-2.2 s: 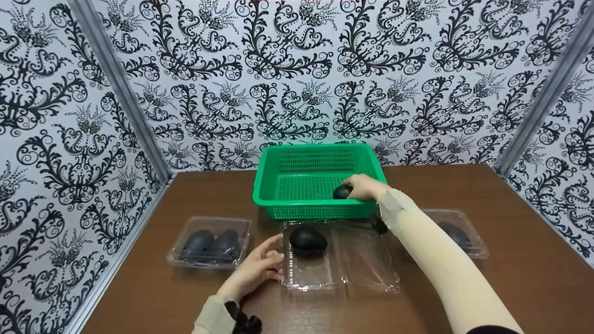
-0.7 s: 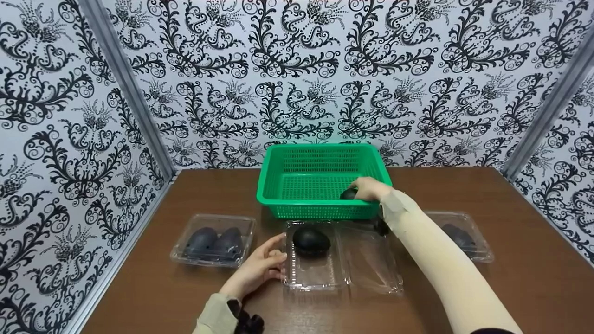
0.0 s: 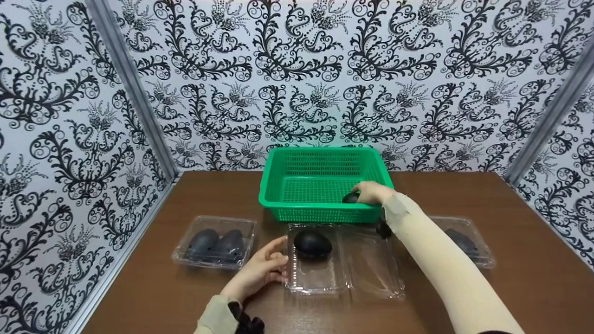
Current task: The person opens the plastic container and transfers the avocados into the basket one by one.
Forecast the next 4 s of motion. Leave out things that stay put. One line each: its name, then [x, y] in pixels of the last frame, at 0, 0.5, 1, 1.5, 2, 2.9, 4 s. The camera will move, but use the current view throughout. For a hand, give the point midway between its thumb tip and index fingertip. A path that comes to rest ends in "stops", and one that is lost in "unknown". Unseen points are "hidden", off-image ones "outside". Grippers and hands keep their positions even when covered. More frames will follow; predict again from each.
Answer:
dark avocado: [313, 244] [313, 244] [313, 244] [313, 244] [313, 244] [311, 244] [311, 256]
right hand: [354, 200] [354, 201] [353, 199] [344, 199] [322, 230] [309, 250] [308, 262]

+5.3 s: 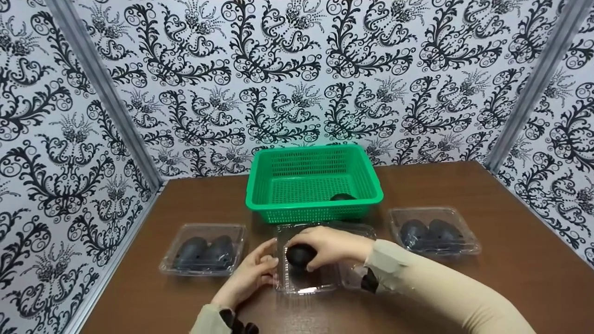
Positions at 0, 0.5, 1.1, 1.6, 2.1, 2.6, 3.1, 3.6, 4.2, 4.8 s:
dark avocado: [303, 254] [303, 253] [304, 250] [306, 243] [309, 239] [312, 233] [315, 228] [321, 220] [328, 209] [335, 195]
right hand: [299, 260] [299, 259] [301, 255] [301, 248] [306, 243] [307, 239] [310, 233] [317, 226] [323, 212] [330, 199]

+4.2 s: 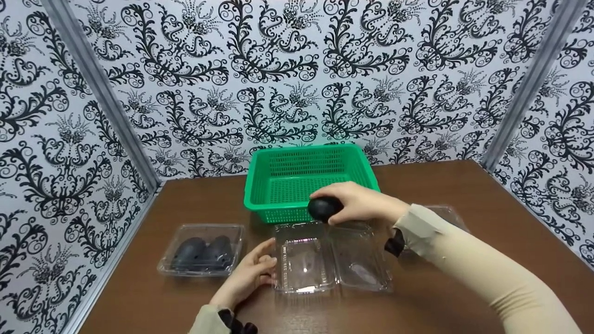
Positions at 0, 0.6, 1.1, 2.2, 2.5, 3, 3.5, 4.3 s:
dark avocado: [327, 208] [333, 194] [335, 182] [339, 173] [340, 173] [341, 173] [340, 176] [342, 179]
right hand: [322, 212] [328, 198] [331, 185] [334, 175] [335, 175] [337, 175] [338, 177] [340, 180]

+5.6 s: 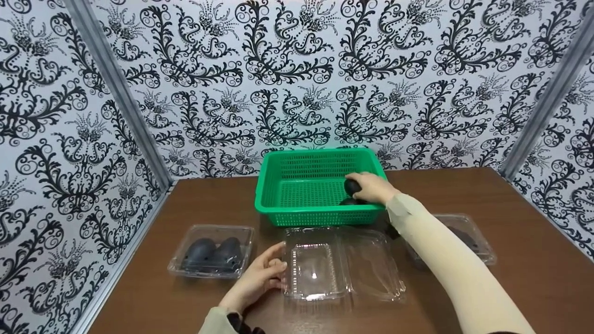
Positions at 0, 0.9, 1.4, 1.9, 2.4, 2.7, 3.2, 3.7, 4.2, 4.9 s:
right hand: [351, 187] [350, 188] [351, 191] [351, 191] [361, 187] [380, 191] [432, 205] [477, 220] [479, 228] [477, 230]

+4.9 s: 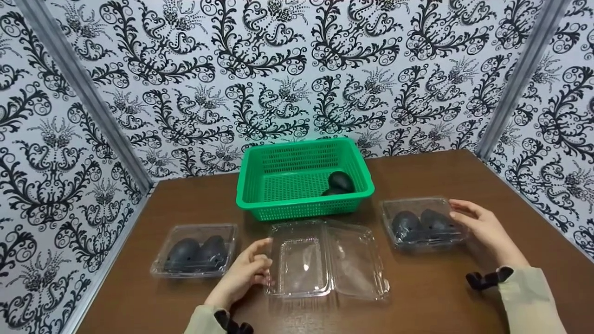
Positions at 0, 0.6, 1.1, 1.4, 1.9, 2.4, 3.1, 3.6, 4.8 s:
clear plastic clamshell container: [327, 259] [331, 258] [332, 253] [328, 248] [321, 239] [304, 229] [268, 205] [247, 196] [177, 176]
left hand: [273, 254] [276, 252] [274, 249] [270, 246] [263, 237] [246, 231] [214, 219] [196, 220] [154, 204]

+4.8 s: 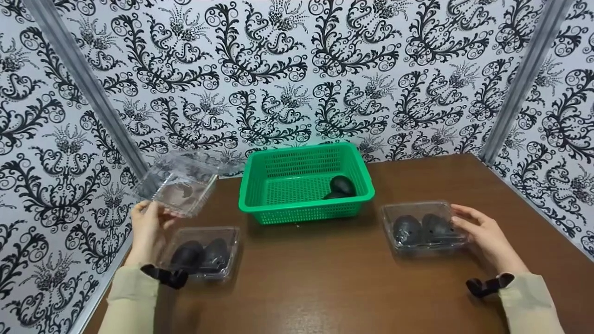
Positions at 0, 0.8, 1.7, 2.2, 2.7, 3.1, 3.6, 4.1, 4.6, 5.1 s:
clear plastic clamshell container: [181, 180] [170, 196] [178, 203] stops
left hand: [159, 207] [147, 219] [149, 229] [153, 232] [156, 231] [172, 204] [313, 230] [387, 244] [392, 234] [392, 234]

